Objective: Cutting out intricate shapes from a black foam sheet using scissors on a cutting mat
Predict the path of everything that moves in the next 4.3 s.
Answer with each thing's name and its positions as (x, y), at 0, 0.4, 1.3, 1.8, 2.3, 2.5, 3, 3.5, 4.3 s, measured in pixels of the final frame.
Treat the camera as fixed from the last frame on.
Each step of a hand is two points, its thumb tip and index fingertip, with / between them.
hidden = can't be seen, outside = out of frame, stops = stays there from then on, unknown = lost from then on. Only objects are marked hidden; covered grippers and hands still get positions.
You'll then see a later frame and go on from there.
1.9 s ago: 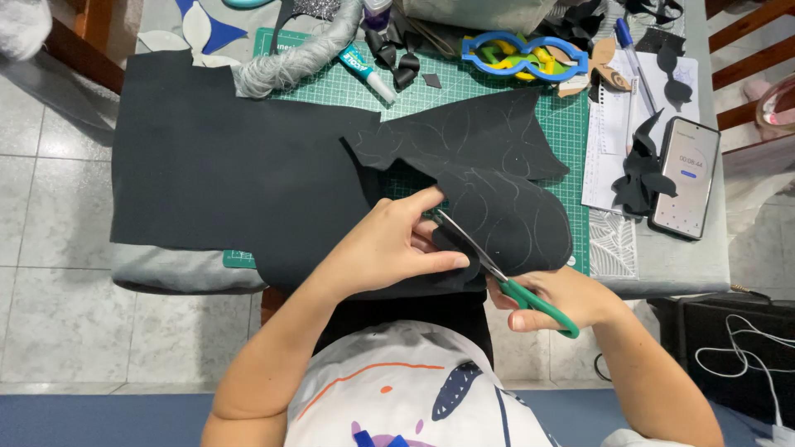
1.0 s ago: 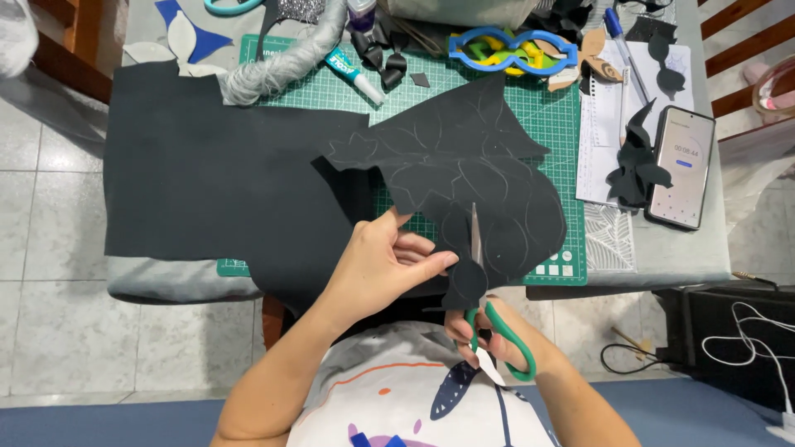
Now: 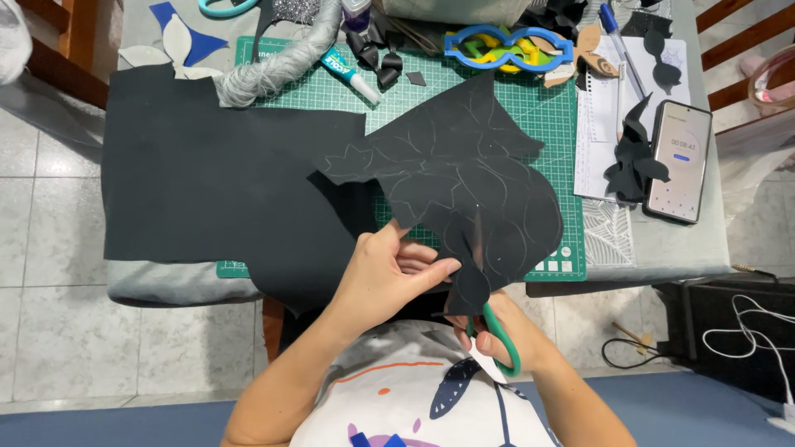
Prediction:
green-handled scissors: (486, 305) (486, 306) (484, 295) (484, 295) (489, 297) (490, 300) (491, 300) (478, 297) (451, 286)
black foam sheet with traced outlines: (453, 173) (453, 173) (462, 179) (460, 181) (459, 181) (457, 183) (457, 185) (451, 183) (427, 174)
left hand: (453, 266)/(422, 252) (454, 266)/(438, 233) (463, 246)/(452, 254) (463, 247)/(451, 252) (462, 252)/(451, 250) (460, 252)/(449, 249) (453, 256)/(444, 249) (448, 248)/(436, 249) (427, 253)/(414, 250)
right hand: (484, 339)/(472, 340) (476, 335)/(472, 331) (484, 332)/(455, 324) (482, 327)/(460, 326) (487, 328)/(469, 324) (482, 329)/(475, 329) (484, 330)/(471, 340) (469, 326)/(449, 331) (450, 325)/(433, 342)

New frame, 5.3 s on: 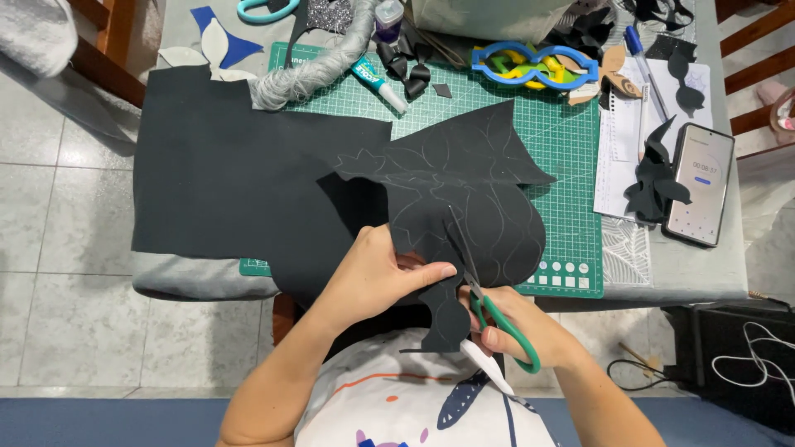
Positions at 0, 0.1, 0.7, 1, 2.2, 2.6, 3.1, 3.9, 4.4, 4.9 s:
green-handled scissors: (477, 291) (477, 290) (486, 289) (486, 285) (492, 286) (492, 284) (477, 295) (474, 297) (473, 301) (476, 270)
left hand: (451, 269)/(430, 269) (453, 269)/(428, 271) (447, 259)/(432, 226) (450, 262)/(438, 226) (449, 269)/(437, 233) (444, 263)/(433, 236) (458, 267)/(442, 237) (454, 268)/(443, 221) (436, 273)/(419, 200) (423, 274)/(421, 187)
right hand: (487, 334)/(484, 328) (488, 334)/(487, 331) (489, 334)/(498, 330) (492, 331)/(496, 323) (500, 334)/(512, 318) (498, 332)/(511, 320) (474, 336)/(457, 331) (464, 329)/(451, 340) (479, 348)/(474, 337) (490, 317)/(502, 294)

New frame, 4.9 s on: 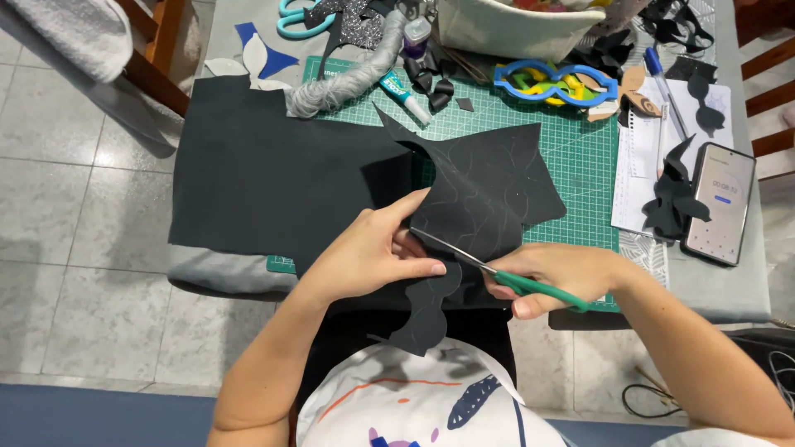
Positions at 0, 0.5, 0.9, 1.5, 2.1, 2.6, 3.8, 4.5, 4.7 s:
green-handled scissors: (492, 271) (488, 265) (487, 262) (487, 257) (453, 259) (456, 237) (547, 240) (544, 302) (520, 309)
black foam sheet with traced outlines: (476, 186) (475, 185) (473, 187) (473, 188) (483, 194) (471, 177) (460, 172) stops
small curvy black foam cutout: hidden hidden (415, 297) (412, 277) (372, 241) (364, 240) (492, 218) (503, 189) (509, 195)
left hand: (441, 272)/(441, 190) (431, 266)/(420, 179) (430, 268)/(412, 169) (396, 220)/(397, 191) (418, 220)/(428, 229) (414, 221)/(423, 244) (480, 264)/(479, 266) (500, 234)/(490, 237) (508, 238)/(499, 240)
right hand: (505, 315)/(517, 296) (497, 308)/(520, 288) (496, 309)/(525, 283) (488, 303)/(507, 290) (436, 304)/(459, 299) (459, 280)/(485, 265) (503, 265)/(503, 265) (536, 338)/(511, 330) (517, 352)/(494, 334)

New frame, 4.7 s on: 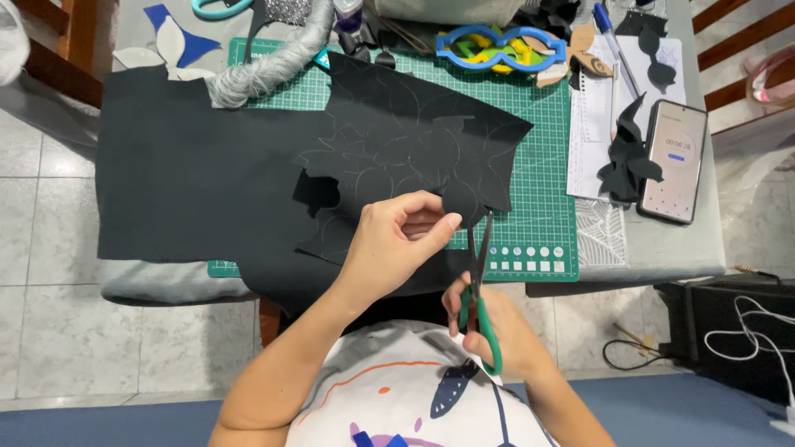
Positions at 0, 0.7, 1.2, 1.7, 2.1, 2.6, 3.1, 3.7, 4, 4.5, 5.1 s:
green-handled scissors: (476, 293) (474, 277) (474, 276) (475, 274) (477, 270) (478, 269) (480, 273) (489, 274) (489, 275) (492, 271) (496, 275)
small curvy black foam cutout: (456, 174) (470, 184) (468, 184) (465, 182) (455, 190) (450, 195) (454, 191) (468, 194) (475, 193) (483, 197) (499, 207)
left hand: (457, 221)/(449, 223) (467, 237)/(460, 239) (466, 236)/(460, 238) (465, 225)/(469, 225) (467, 237)/(467, 237) (473, 248)/(468, 257) (465, 240)/(460, 240) (481, 238)/(469, 241) (479, 236)/(475, 233) (481, 239)/(473, 237) (483, 239)/(486, 242)
right hand: (470, 340)/(455, 319) (453, 335)/(450, 297) (453, 324)/(457, 306) (451, 319)/(462, 307) (467, 329)/(448, 309) (476, 328)/(447, 305) (462, 326)/(455, 315) (479, 327)/(464, 310) (472, 330)/(465, 315) (484, 335)/(468, 313) (490, 339)/(467, 308)

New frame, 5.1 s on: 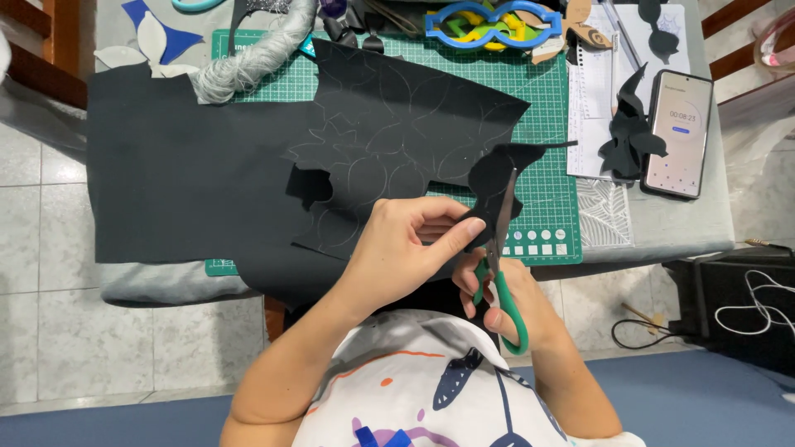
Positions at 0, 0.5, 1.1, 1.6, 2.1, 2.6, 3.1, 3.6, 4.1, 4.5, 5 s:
small curvy black foam cutout: (493, 191) (498, 200) (498, 212) (498, 214) (494, 209) (485, 214) stops
left hand: (477, 225)/(481, 228) (474, 220)/(479, 221) (471, 227)/(477, 228) (471, 231)/(472, 233) (472, 222)/(474, 221) (473, 231)/(478, 236) (473, 230)/(473, 234) (473, 210)/(473, 213) (477, 223)/(470, 230) (476, 222)/(469, 231) (484, 230)/(481, 233)
right hand: (489, 327)/(466, 295) (482, 327)/(480, 308) (484, 324)/(490, 303) (485, 321)/(495, 302) (484, 324)/(489, 305) (469, 325)/(455, 282) (460, 314)/(465, 302) (456, 308)/(463, 300) (489, 330)/(451, 292) (477, 324)/(453, 289) (474, 319)/(453, 290)

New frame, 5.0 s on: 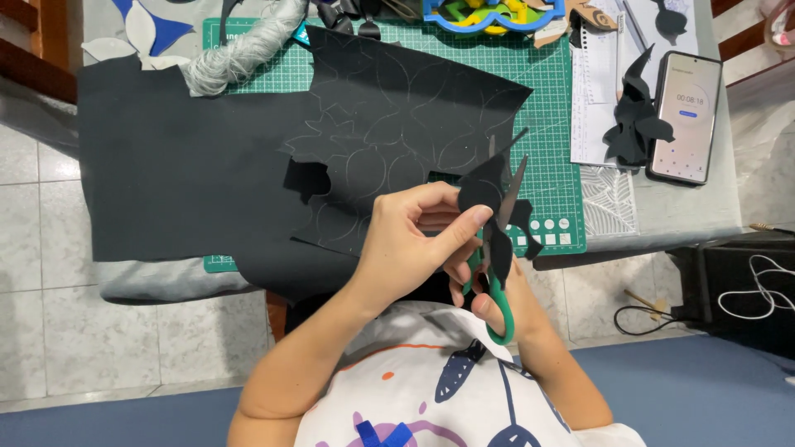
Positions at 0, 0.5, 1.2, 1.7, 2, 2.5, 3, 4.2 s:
small curvy black foam cutout: (489, 210) (487, 206) (489, 209) (489, 209) (489, 213) (488, 217) (483, 221) (484, 229)
left hand: (488, 220)/(484, 223) (486, 222)/(480, 226) (494, 224)/(477, 238) (486, 209)/(484, 205) (485, 212)/(485, 211) (489, 210)/(489, 207) (485, 211)/(487, 211) (492, 216)/(498, 214)
right hand: (479, 311)/(456, 282) (478, 299)/(454, 279) (486, 302)/(462, 280) (480, 311)/(467, 291) (486, 306)/(469, 286) (491, 309)/(468, 286) (487, 309)/(483, 296) (501, 320)/(484, 288)

